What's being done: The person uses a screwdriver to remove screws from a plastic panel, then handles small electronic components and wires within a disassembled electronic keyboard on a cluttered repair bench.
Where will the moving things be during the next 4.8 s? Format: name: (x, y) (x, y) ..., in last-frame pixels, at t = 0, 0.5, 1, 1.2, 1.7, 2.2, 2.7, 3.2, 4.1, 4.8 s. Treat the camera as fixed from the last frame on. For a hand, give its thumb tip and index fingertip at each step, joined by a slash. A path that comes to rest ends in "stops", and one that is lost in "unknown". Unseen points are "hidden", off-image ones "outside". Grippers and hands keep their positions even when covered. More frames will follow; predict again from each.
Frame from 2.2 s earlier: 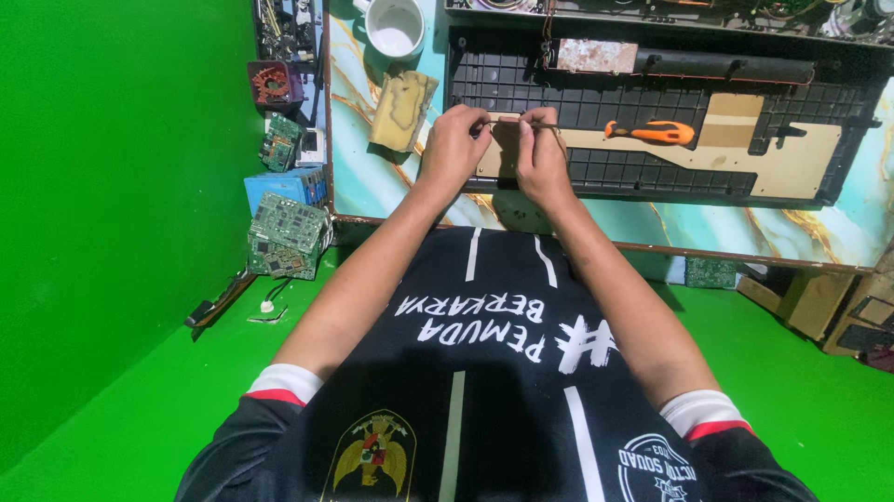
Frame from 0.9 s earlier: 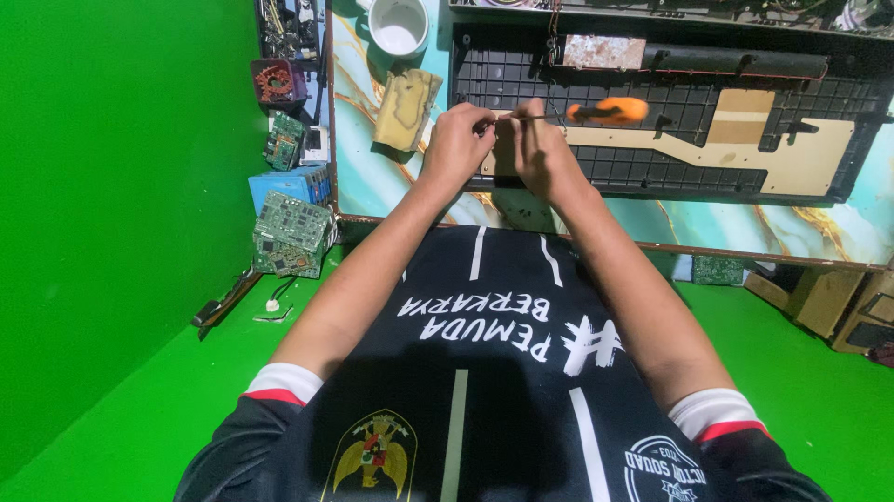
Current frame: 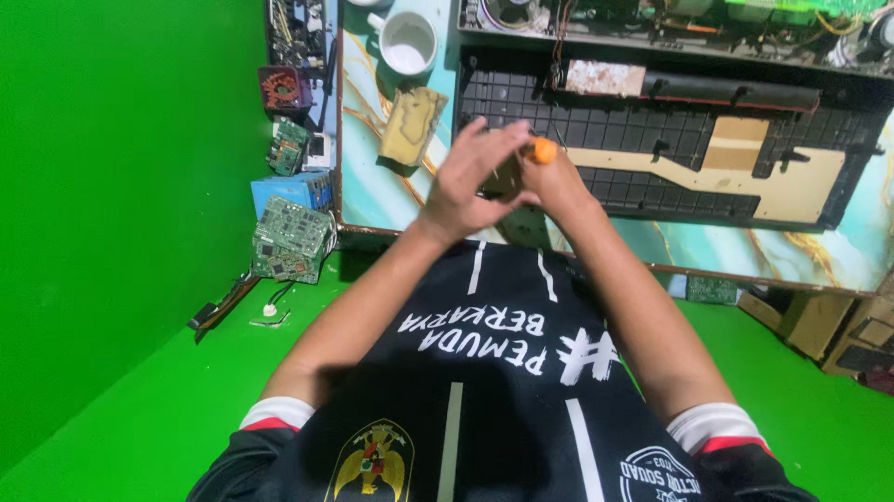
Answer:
orange-handled screwdriver: (541, 149) (545, 176) (538, 166) (551, 168) (550, 166) (547, 170) (544, 174) (548, 159) (541, 151) hidden
left hand: (521, 188)/(515, 137) (529, 167)/(544, 151) (544, 176)/(549, 159) (556, 176)/(551, 148) (551, 172)/(550, 151) (553, 165)/(559, 144) (543, 178)/(559, 142) (516, 166)/(546, 151) (523, 166)/(537, 157) (535, 169)/(544, 143)
right hand: (514, 153)/(513, 152) (574, 155)/(564, 116) (567, 193)/(550, 161) (549, 177)/(557, 153) (550, 182)/(553, 151) (561, 174)/(559, 133) (546, 193)/(549, 150) (563, 170)/(551, 134) (527, 167)/(553, 149) (539, 183)/(532, 145)

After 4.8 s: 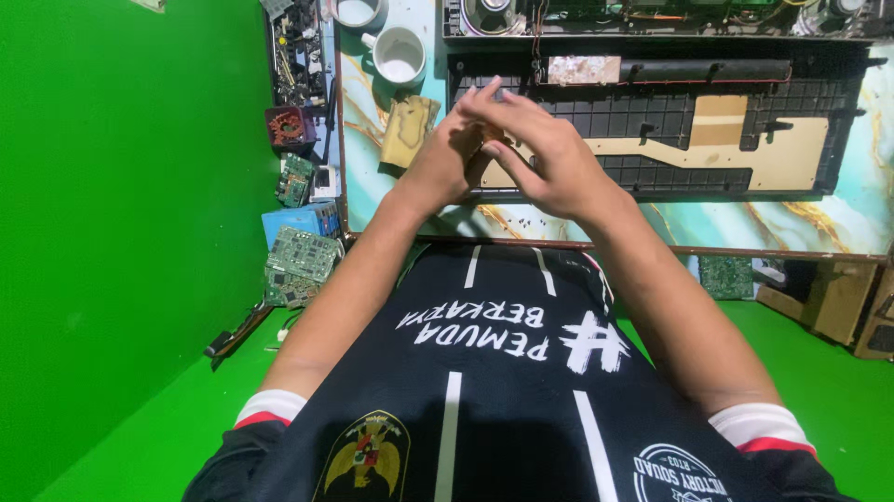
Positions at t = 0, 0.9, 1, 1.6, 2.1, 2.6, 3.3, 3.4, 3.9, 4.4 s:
orange-handled screwdriver: hidden hidden (496, 139) (495, 129) (498, 132) (482, 106) (495, 153) (522, 164) (614, 206) (621, 196)
left hand: (496, 150)/(502, 124) (494, 138)/(500, 116) (494, 142)/(500, 114) (504, 133)/(507, 110) (497, 141)/(502, 124) (495, 129)/(499, 103) (494, 161)/(486, 135) (517, 177)/(511, 153) (613, 219)/(613, 200) (614, 205)/(627, 188)
right hand: (487, 152)/(476, 116) (505, 145)/(486, 112) (504, 147)/(487, 114) (497, 144)/(493, 108) (511, 148)/(494, 107) (522, 141)/(525, 88) (604, 185)/(605, 176) (630, 192)/(630, 185) (715, 219)/(722, 213) (710, 209)/(717, 202)

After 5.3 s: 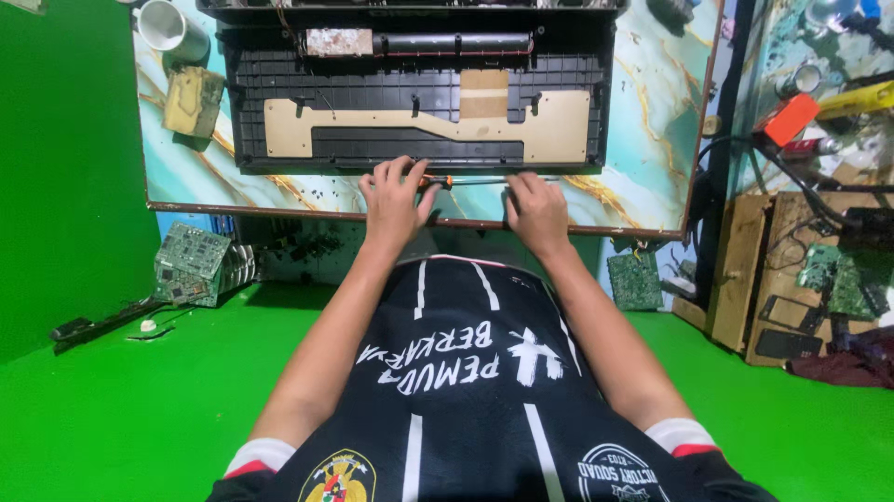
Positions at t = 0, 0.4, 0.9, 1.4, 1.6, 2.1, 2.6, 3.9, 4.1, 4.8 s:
orange-handled screwdriver: (447, 181) (419, 182) stops
left hand: (431, 192)/(422, 166) (376, 191)/(368, 197) (256, 210)/(253, 204) (281, 215)/(274, 201) (287, 215)/(276, 204) (281, 207)/(274, 202) (287, 191)/(294, 180) (274, 142)/(267, 115) (278, 145)/(274, 118) (282, 152)/(278, 126)
right hand: (508, 198)/(508, 185) (454, 195)/(457, 188) (342, 204)/(344, 198) (295, 215)/(292, 203) (288, 212)/(287, 204) (283, 214)/(278, 204) (277, 192)/(282, 183) (292, 132)/(298, 133) (294, 128)/(301, 130) (303, 129)/(308, 129)

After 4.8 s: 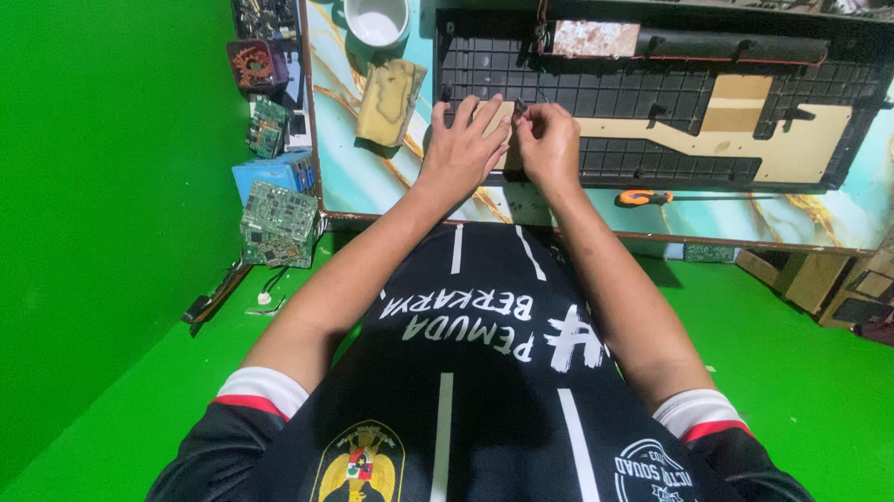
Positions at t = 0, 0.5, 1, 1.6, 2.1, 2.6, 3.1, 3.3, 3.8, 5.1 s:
orange-handled screwdriver: (666, 198) (666, 198) (666, 198) (666, 198) (666, 198) (666, 198) (666, 198) (666, 198) (699, 167) (822, 162)
left hand: (502, 150)/(504, 119) (501, 150)/(506, 118) (504, 149)/(507, 118) (506, 150)/(509, 118) (504, 149)/(507, 116) (538, 156)/(542, 142) (741, 227)/(749, 210) (765, 227)/(771, 208) (681, 197)/(696, 174) (728, 219)/(748, 194)
right hand: (523, 119)/(527, 119) (521, 116)/(527, 118) (521, 112)/(528, 119) (525, 112)/(528, 119) (533, 120)/(533, 119) (591, 163)/(592, 165) (767, 222)/(769, 225) (827, 224)/(825, 220) (752, 194)/(761, 177) (758, 195)/(760, 191)

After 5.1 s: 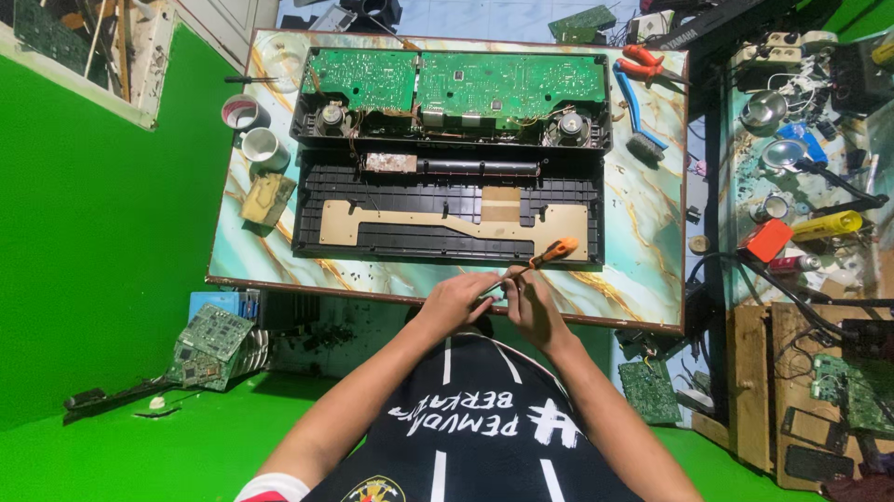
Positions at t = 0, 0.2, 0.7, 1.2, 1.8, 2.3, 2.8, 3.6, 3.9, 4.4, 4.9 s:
orange-handled screwdriver: (542, 258) (557, 285) (577, 296) (503, 292) (441, 256) (443, 256) (443, 248) (378, 245) (363, 240) (344, 226) (322, 215)
left hand: (492, 301)/(497, 279) (479, 287)/(491, 264) (444, 296)/(459, 277) (391, 275)/(399, 260) (355, 240)/(355, 229) (358, 236)/(357, 225) (357, 232)/(358, 225) (349, 230)/(354, 219) (333, 236)/(334, 205) (332, 221)/(336, 206) (338, 230)/(338, 203)
right hand: (507, 281)/(507, 278) (503, 287)/(504, 279) (475, 290)/(470, 279) (408, 274)/(409, 264) (371, 240)/(373, 238) (376, 234)/(379, 234) (377, 234)/(379, 233) (359, 237)/(361, 227) (364, 239)/(367, 233) (358, 223)/(358, 200) (314, 218)/(313, 197)

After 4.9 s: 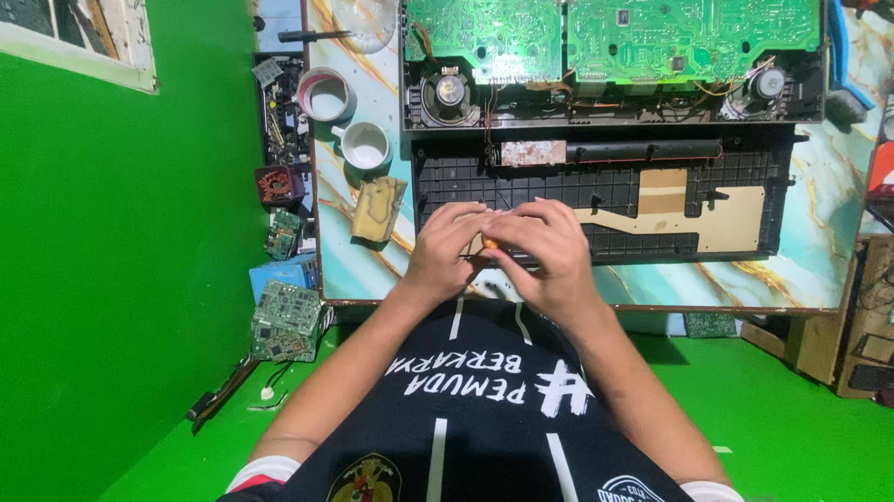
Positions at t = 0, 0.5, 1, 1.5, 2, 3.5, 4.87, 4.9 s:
orange-handled screwdriver: (490, 243) (497, 241) (503, 239) (513, 227) (505, 223) (504, 231) (494, 236) (493, 235)
left hand: (501, 252)/(500, 218) (492, 250)/(508, 220) (496, 250)/(510, 235) (495, 233)/(501, 222) (491, 230)/(506, 219) (493, 240)/(507, 204) (498, 236)/(504, 218) (498, 237)/(504, 220)
right hand: (488, 253)/(492, 230) (498, 258)/(478, 234) (504, 253)/(498, 228) (518, 245)/(506, 208) (502, 248)/(503, 214) (497, 247)/(505, 217) (508, 249)/(495, 219) (507, 249)/(493, 222)

